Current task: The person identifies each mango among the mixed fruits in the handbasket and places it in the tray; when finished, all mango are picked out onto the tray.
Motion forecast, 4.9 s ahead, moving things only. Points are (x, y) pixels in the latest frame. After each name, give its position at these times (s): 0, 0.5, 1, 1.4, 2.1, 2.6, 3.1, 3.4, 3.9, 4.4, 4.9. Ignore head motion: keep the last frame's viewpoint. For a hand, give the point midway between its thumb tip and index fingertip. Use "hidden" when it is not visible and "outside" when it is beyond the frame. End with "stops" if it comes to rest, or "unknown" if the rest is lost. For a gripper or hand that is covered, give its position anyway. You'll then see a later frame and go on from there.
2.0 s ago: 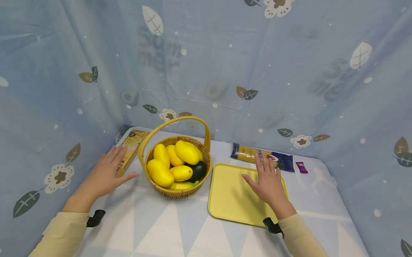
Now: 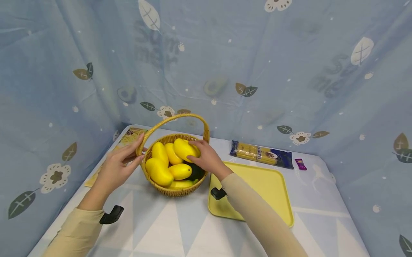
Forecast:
yellow mango: (185, 150) (185, 149) (195, 155) (219, 157) (238, 168) (231, 169) (232, 169) (230, 170) stops
right hand: (186, 149) (182, 150) (193, 156) (217, 160) (236, 170) (229, 170) (229, 170) (227, 170) (225, 170) (224, 167) (205, 165)

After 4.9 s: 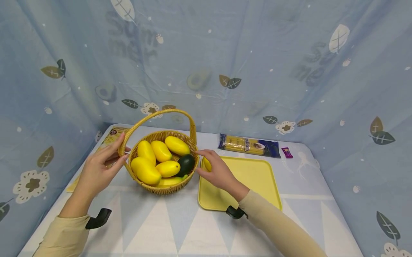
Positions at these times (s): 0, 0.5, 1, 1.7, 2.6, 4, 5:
yellow mango: (168, 168) (168, 168) (166, 169) (169, 170) (169, 170) (236, 159) (242, 165)
right hand: (193, 161) (170, 166) (162, 167) (166, 170) (168, 171) (235, 161) (240, 168)

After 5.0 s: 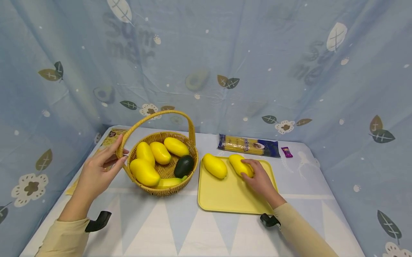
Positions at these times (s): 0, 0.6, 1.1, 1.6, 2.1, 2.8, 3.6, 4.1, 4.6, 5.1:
yellow mango: (144, 173) (144, 173) (144, 173) (144, 173) (144, 173) (144, 173) (143, 171) (144, 172) (153, 169) (170, 166)
right hand: (240, 168) (239, 168) (239, 167) (236, 163) (215, 163) (170, 169) (139, 171) (141, 173) (150, 169) (167, 165)

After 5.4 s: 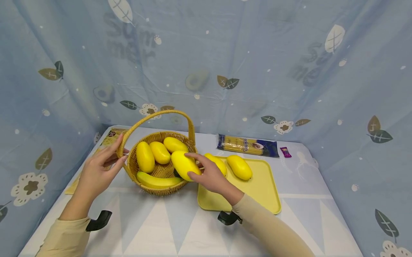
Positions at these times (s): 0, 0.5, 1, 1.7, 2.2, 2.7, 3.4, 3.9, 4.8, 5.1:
yellow mango: (185, 166) (223, 164) (260, 164) (264, 169) stops
right hand: (184, 164) (222, 164) (260, 162) (263, 169) (266, 169) (267, 168) (262, 165) (238, 162) (188, 150) (175, 145)

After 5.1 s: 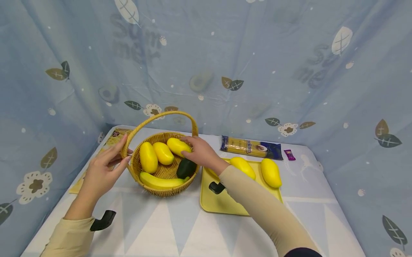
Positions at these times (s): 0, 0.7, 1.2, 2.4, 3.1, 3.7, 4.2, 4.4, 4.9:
yellow mango: (178, 147) (174, 144) (174, 146) (174, 145) (180, 150) (206, 164) (218, 185) (218, 191) (218, 192)
right hand: (179, 146) (171, 145) (171, 146) (171, 141) (178, 144) (205, 159) (216, 180) (215, 186) (216, 188)

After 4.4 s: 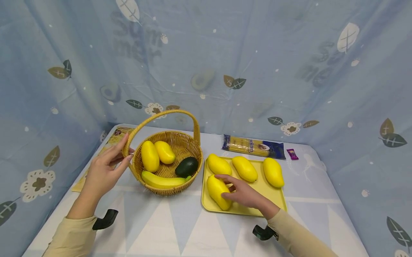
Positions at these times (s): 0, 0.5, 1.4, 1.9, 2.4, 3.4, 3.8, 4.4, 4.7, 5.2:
yellow mango: (219, 192) (219, 194) (219, 194) (214, 200) stops
yellow mango: (164, 152) (164, 152) (164, 152) (164, 152) (164, 152) (164, 152) (163, 152) (175, 146) stops
right hand: (216, 185) (217, 188) (218, 188) (220, 186) (217, 175) (166, 147) (151, 148) (149, 151) (147, 154) (147, 156)

